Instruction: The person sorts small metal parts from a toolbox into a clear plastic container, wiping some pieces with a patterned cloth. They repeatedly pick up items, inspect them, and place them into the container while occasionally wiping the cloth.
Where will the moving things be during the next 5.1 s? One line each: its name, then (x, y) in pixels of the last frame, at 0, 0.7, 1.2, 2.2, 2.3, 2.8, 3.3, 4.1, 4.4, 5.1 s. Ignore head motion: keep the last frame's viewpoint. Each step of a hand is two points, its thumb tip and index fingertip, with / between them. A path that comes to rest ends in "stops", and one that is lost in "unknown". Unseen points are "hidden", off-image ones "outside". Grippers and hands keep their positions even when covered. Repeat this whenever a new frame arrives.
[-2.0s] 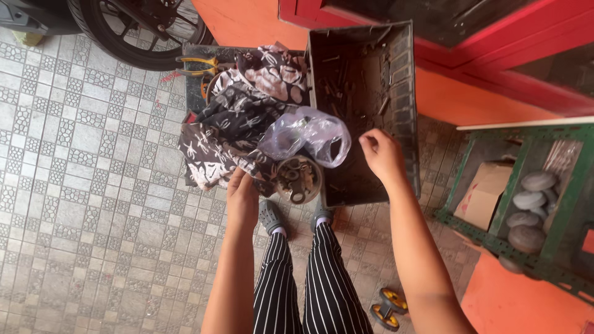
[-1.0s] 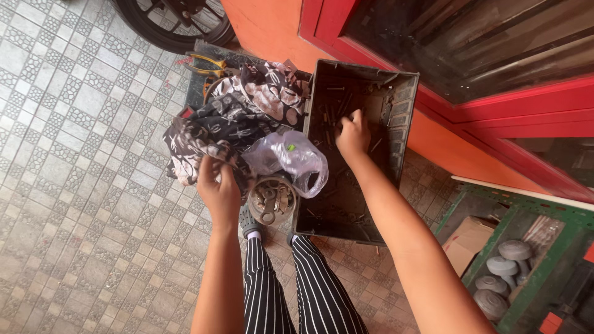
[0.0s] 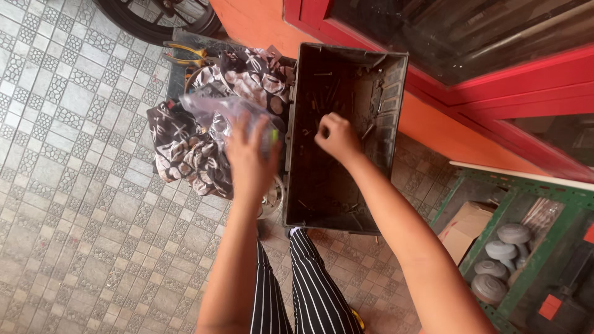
translucent purple plastic bag: (227, 116) (257, 134) (264, 142) stops
small shiny metal socket: hidden hidden hidden hidden hidden hidden hidden (346, 163) (338, 177) hidden
left hand: (278, 142)/(265, 120) (261, 161)/(262, 148) (229, 181)/(232, 170) (254, 215)/(248, 213) (259, 212)/(256, 211) (286, 210)/(288, 211) (305, 207)/(308, 208) (302, 207)/(305, 208) (297, 207)/(300, 208) (265, 204)/(266, 200)
right hand: (320, 133)/(324, 132) (312, 132)/(310, 130) (314, 166)/(316, 163) (339, 198)/(344, 190) (323, 204)/(327, 199) (312, 197)/(312, 198) (329, 183)/(337, 162) (352, 156)/(351, 155) (344, 171)/(344, 172) (334, 166)/(335, 159)

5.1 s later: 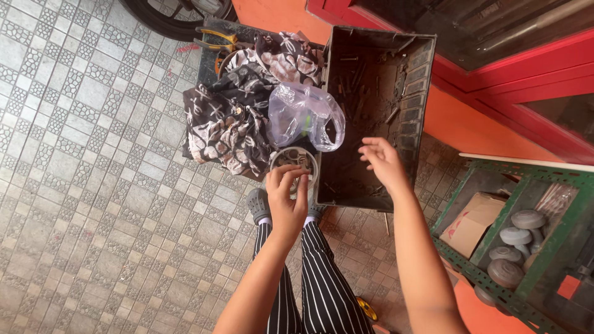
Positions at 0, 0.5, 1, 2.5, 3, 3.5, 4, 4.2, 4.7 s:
translucent purple plastic bag: (304, 115) (304, 115) (304, 115) (312, 120) (301, 132) (319, 132) (314, 123) (314, 123) (282, 97)
left hand: (305, 177)/(305, 173) (340, 174)/(341, 170) (355, 165)/(355, 162) (299, 124)/(303, 118) (281, 158)/(281, 150) (301, 156)/(309, 134) (363, 171)/(374, 159) (368, 162)/(378, 151) (324, 127)/(325, 113)
right hand: (363, 147)/(361, 141) (346, 118)/(349, 111) (344, 117)/(351, 113) (378, 162)/(370, 158) (320, 145)/(319, 131) (384, 131)/(382, 130) (356, 117)/(368, 115) (352, 117)/(366, 115) (350, 114)/(367, 114)

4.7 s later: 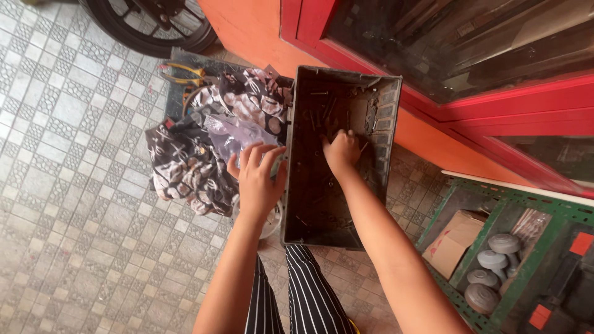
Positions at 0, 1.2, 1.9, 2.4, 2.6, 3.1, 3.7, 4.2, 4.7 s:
translucent purple plastic bag: (236, 135) (248, 165) stops
rusty wrench and metal rod bunch: hidden (314, 207) (320, 217) (327, 223) (336, 223) (361, 219) (353, 215) (246, 219) (241, 208)
left hand: (282, 162)/(282, 149) (232, 214)/(234, 204) (267, 242)/(266, 230) (304, 239)/(302, 233) (309, 236)/(307, 231) (328, 236)/(324, 233) (306, 227)/(303, 227) (177, 216)/(152, 208) (209, 184)/(193, 176)
right hand: (322, 137)/(339, 136) (314, 212)/(308, 210) (324, 222)/(315, 216) (327, 230)/(318, 223) (337, 228)/(328, 221) (365, 224)/(354, 217) (360, 221)/(347, 214) (250, 222)/(242, 223) (245, 210)/(238, 210)

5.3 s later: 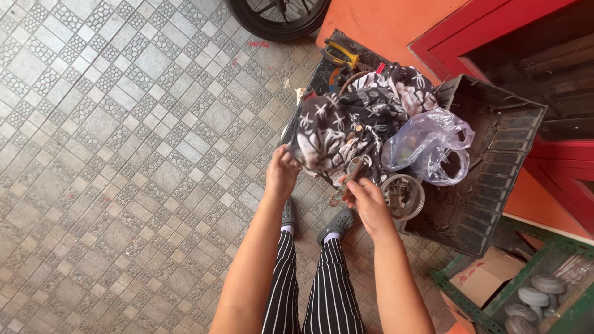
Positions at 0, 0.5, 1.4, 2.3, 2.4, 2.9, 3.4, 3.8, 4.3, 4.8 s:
black and white patterned cloth: (353, 121) (362, 119) (368, 123) (366, 123) (367, 123) (355, 127) (357, 124) (360, 120) (356, 120) (356, 123)
rusty wrench and metal rod bunch: (347, 181) (345, 179) (365, 174) (353, 180) (354, 179) (361, 158) (352, 174) (355, 162) (358, 160) (355, 156)
left hand: (281, 148)/(290, 146) (310, 153)/(311, 155) (311, 155)/(308, 143) (310, 149)/(318, 129) (311, 159)/(321, 134) (331, 159)/(322, 173) (346, 173)/(346, 161) (332, 152)/(340, 150) (321, 145)/(333, 146) (323, 145)/(337, 153)
right hand: (352, 183)/(342, 183) (350, 180)/(340, 178) (373, 180)/(363, 175) (356, 183)/(349, 186) (357, 179)/(349, 181) (362, 168)/(351, 162) (343, 182)/(340, 172) (354, 170)/(347, 166) (357, 166)/(347, 172) (348, 161)/(345, 165)

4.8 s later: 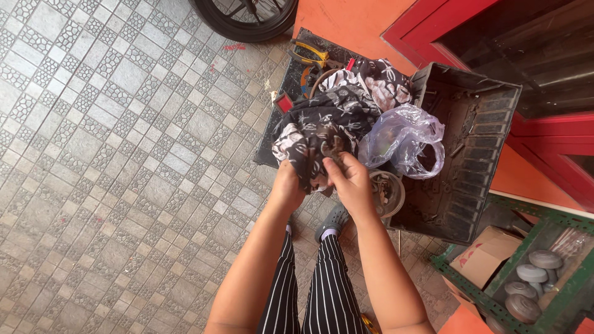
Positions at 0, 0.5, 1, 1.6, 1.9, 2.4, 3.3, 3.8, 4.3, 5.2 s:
rusty wrench and metal rod bunch: (334, 156) (336, 156) (344, 157) (378, 139) (346, 148) (363, 151) (349, 147) (439, 122) (375, 179) (329, 160)
left hand: (301, 149)/(316, 154) (314, 163)/(327, 165) (324, 169)/(330, 172) (306, 166)/(313, 162) (324, 166)/(333, 165) (325, 171)/(333, 178) (322, 173)/(330, 177) (302, 174)/(303, 178) (295, 155)/(305, 158) (323, 180)/(317, 156)
right hand: (327, 162)/(325, 166) (325, 163)/(323, 160) (335, 164)/(334, 162) (383, 138)/(375, 139) (337, 154)/(336, 151) (359, 148)/(356, 154) (331, 154)/(334, 157) (447, 119)/(440, 124) (371, 180)/(371, 179) (337, 176)/(351, 139)

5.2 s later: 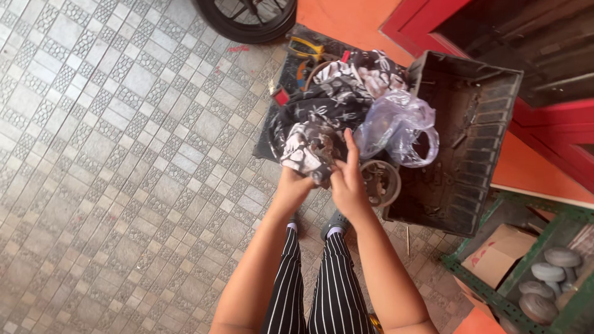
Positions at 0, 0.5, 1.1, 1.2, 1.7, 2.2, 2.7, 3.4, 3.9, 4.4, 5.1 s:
black and white patterned cloth: (323, 116) (321, 118) (319, 117) (319, 116) (315, 118) (315, 120) (323, 111) (323, 121) (313, 121) (315, 127) (314, 113)
rusty wrench and metal rod bunch: (327, 153) (320, 158) (316, 165) (316, 166) (313, 172) (325, 150) (307, 138) (384, 100) (333, 119) (362, 123) (315, 138)
left hand: (322, 174)/(316, 151) (301, 154)/(307, 145) (319, 154)/(318, 143) (319, 152)/(318, 141) (261, 136)/(264, 128) (275, 132)/(295, 127) (302, 159)/(312, 150) (289, 173)/(301, 160) (315, 155)/(314, 137) (255, 144)/(290, 133) (243, 148)/(293, 138)
right hand: (335, 169)/(348, 132) (319, 172)/(338, 138) (320, 169)/(340, 134) (320, 169)/(340, 133) (329, 182)/(329, 141) (328, 153)/(319, 149) (316, 144)/(307, 141) (399, 89)/(392, 89) (343, 112)/(337, 117) (383, 114)/(378, 106) (319, 134)/(322, 138)

